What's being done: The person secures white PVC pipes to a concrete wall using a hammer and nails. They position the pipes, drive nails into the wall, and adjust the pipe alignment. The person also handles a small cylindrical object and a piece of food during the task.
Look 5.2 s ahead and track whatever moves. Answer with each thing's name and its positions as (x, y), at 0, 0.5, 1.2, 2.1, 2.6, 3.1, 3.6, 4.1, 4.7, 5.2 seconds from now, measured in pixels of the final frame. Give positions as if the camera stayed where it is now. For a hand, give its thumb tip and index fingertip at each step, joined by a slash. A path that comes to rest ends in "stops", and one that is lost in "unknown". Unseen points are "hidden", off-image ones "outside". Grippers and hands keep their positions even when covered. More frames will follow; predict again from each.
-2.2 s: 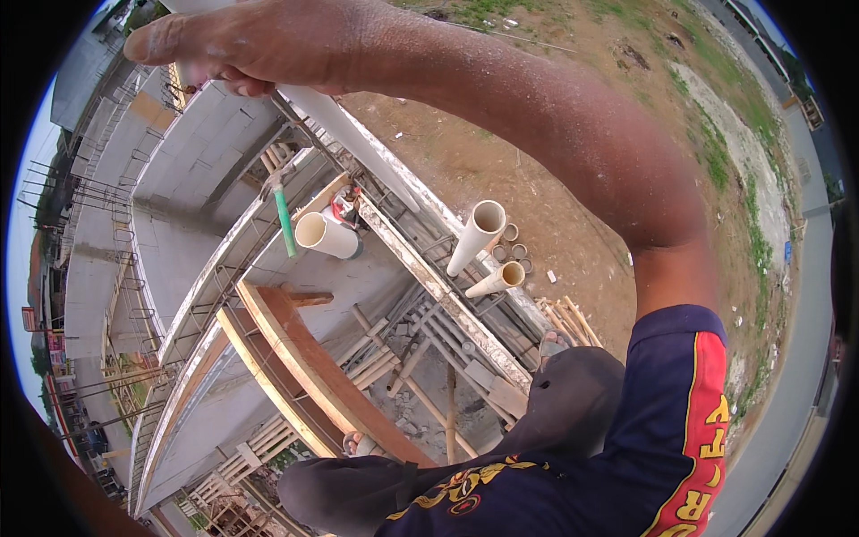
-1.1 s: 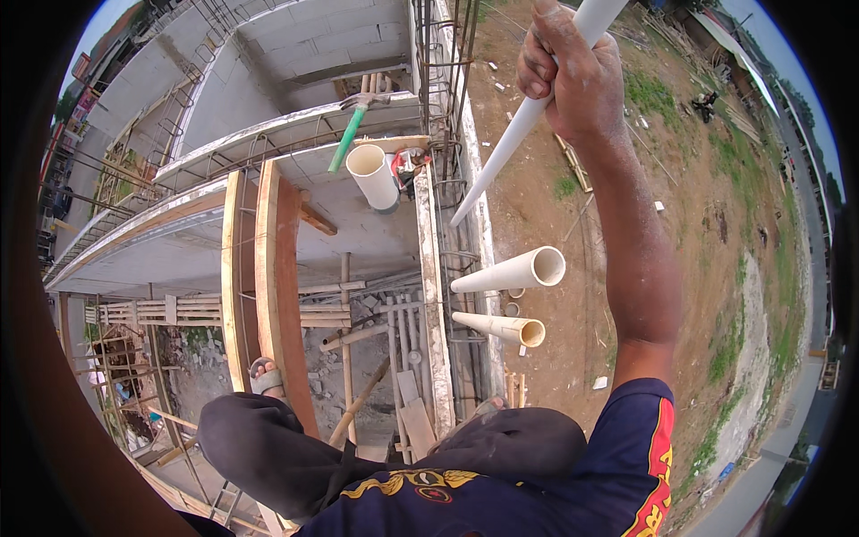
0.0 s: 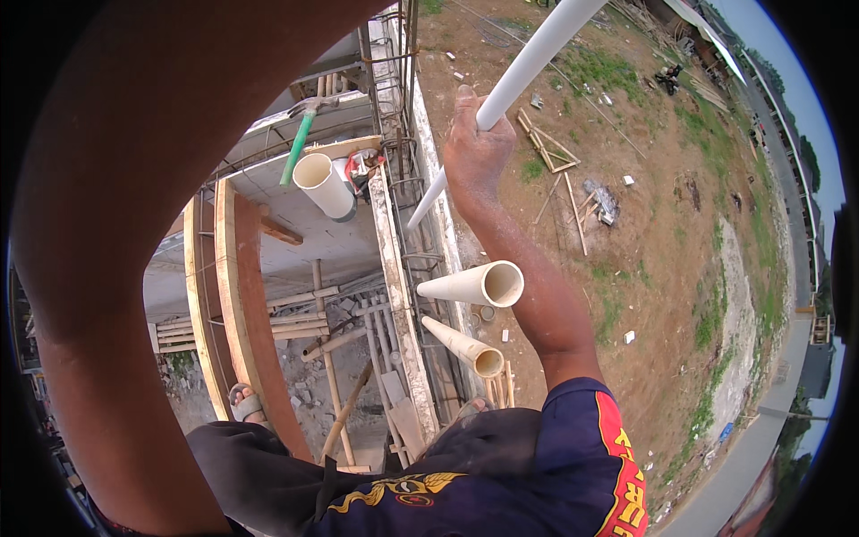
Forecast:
long thin white PVC pipe: (494, 107) (514, 132) (440, 94) (473, 74) (563, 112) (586, 118) (498, 163) (429, 210) (438, 200) hidden
left hand: (665, 56)/(619, 54) (683, 41)/(647, 50) (452, 164)/(439, 179) (461, 113)/(452, 94) (431, 221)/(438, 202) (520, 168)/(525, 152) (433, 220)/(438, 204) (446, 211)/(458, 184) (455, 213)/(448, 214) (440, 185)/(420, 179)
right hand: (462, 91)/(457, 117) (420, 201)/(430, 204) outside (487, 135)/(476, 131) (517, 106)/(499, 124) (416, 216)/(414, 202) (521, 164)/(489, 135) (424, 207)/(424, 196) (483, 255)/(489, 238) outside

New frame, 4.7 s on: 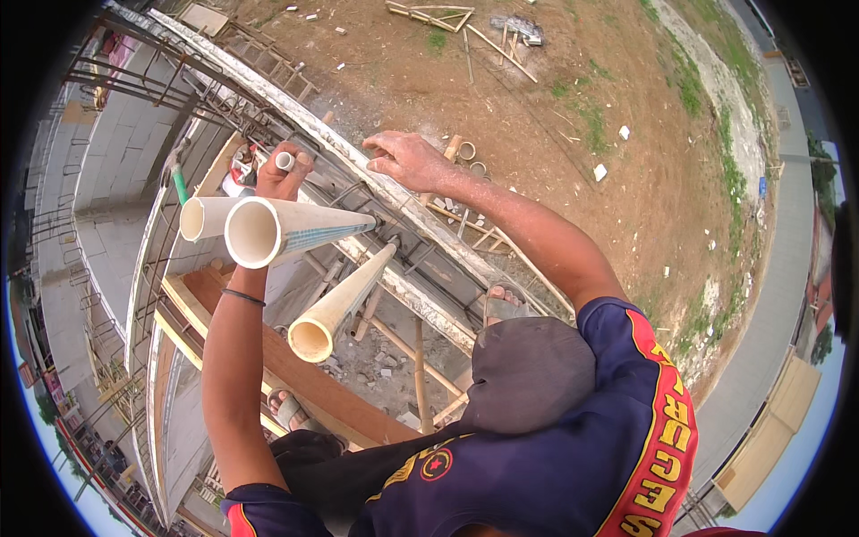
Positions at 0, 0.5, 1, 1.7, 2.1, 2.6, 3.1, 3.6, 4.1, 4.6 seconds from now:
long thin white PVC pipe: (285, 162) hidden hidden hidden (265, 170) (283, 161) (271, 159) (273, 179) (283, 165) (296, 172)
left hand: (308, 157)/(305, 163) (282, 145)/(264, 157) (291, 142)/(283, 143) (275, 154)/(280, 140) (273, 155)/(294, 148) (294, 139)/(306, 149) (263, 140)/(284, 154) (232, 162)/(271, 145) (263, 137)/(290, 131) (299, 138)/(311, 148)
right hand: (370, 166)/(369, 145) (576, 441)/(574, 445) (510, 484)/(508, 487) (498, 463)/(497, 470) (635, 390)/(638, 401) (359, 55)/(370, 50) (260, 148)/(262, 131) (340, 105)/(352, 110) (340, 161)/(341, 150) (343, 202)/(345, 193)

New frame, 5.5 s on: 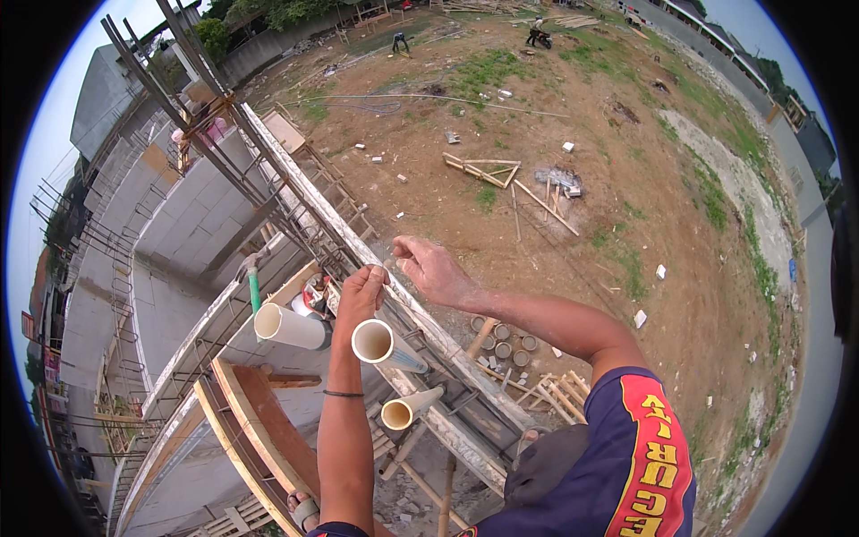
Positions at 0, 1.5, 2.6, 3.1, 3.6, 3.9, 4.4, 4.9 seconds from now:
long thin white PVC pipe: (376, 285) (387, 299) (380, 290) (374, 293) (378, 290) (374, 290) (375, 291) (380, 303)
left hand: (378, 266)/(388, 283) (383, 270)/(398, 275) (370, 260)/(378, 263) (370, 264)/(376, 268) (376, 262)/(380, 268) (368, 262)/(372, 269) (371, 268)/(372, 274) (370, 281)/(374, 290)
right hand: (402, 262)/(397, 242) (405, 302)/(411, 313) (407, 292)/(398, 280) (403, 285)/(408, 289) (405, 255)/(409, 264) (392, 276)/(397, 282) (388, 278)/(395, 284) (389, 307)/(397, 312)

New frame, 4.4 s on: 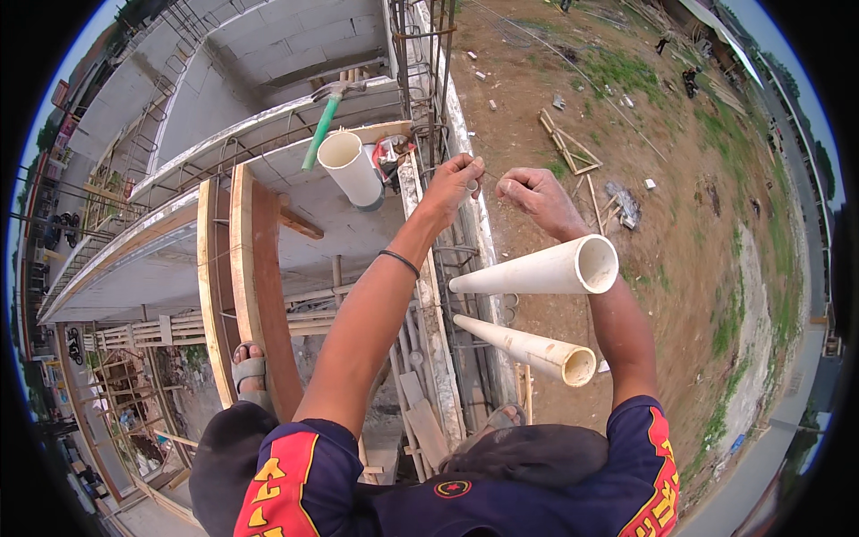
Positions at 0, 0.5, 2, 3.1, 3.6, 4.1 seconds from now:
long thin white PVC pipe: (471, 188) (461, 201) (451, 228) (447, 225) (448, 229) hidden
left hand: (483, 164)/(479, 170) (466, 174)/(464, 185) (451, 226)/(451, 223) (439, 235)/(444, 226) (440, 241)/(447, 228) (419, 244)/(444, 229)
right hand: (502, 185)/(501, 196) (473, 211)/(475, 221) (467, 237)/(470, 239) (462, 232)/(465, 229) stops

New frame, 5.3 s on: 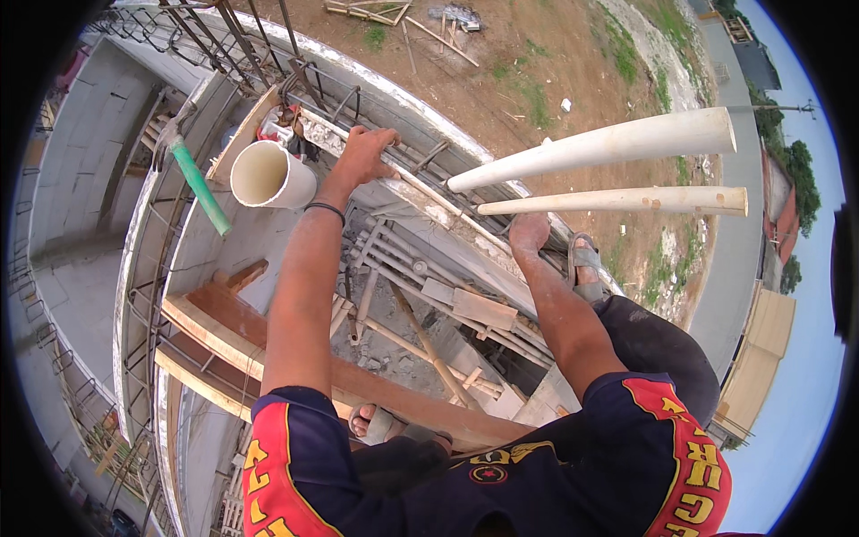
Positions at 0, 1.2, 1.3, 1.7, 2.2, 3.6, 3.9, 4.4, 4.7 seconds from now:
left hand: (394, 177)/(396, 145) (397, 176)/(401, 143) (394, 177)/(397, 143) (393, 153)/(395, 139) (399, 138)/(395, 129) (407, 152)/(398, 144) (407, 151)/(399, 143) (400, 153)/(394, 142) (390, 146)/(388, 139)
right hand: (523, 209)/(532, 200) (525, 217)/(536, 213) (523, 216)/(534, 213) (521, 214)/(532, 211) (520, 217)/(527, 218) (523, 216)/(529, 219) (522, 217)/(528, 219) (518, 217)/(523, 218) (515, 219)/(517, 222)

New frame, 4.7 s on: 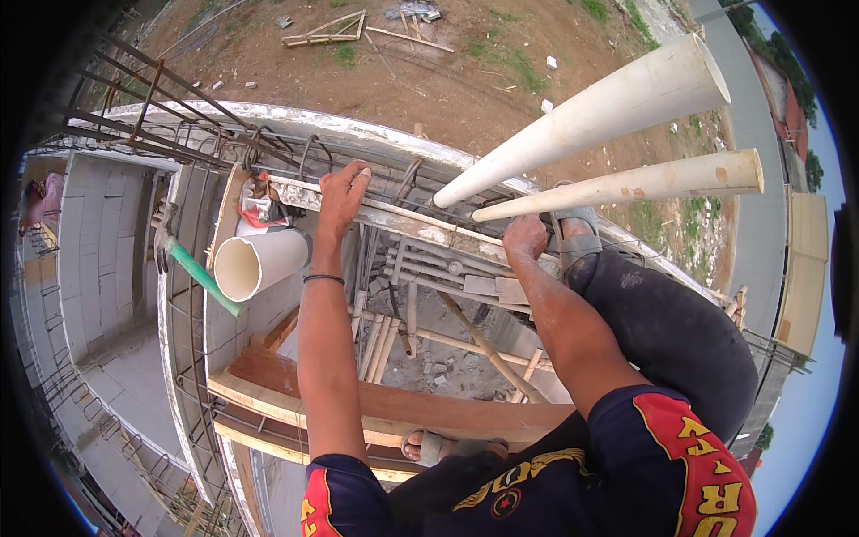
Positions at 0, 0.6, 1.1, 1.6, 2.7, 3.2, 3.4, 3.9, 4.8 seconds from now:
left hand: (371, 179)/(368, 172) (367, 178)/(365, 167) (370, 174)/(363, 168) (378, 126)/(361, 132) (367, 173)/(369, 164) (369, 174)/(375, 164) (367, 173)/(374, 167) stops

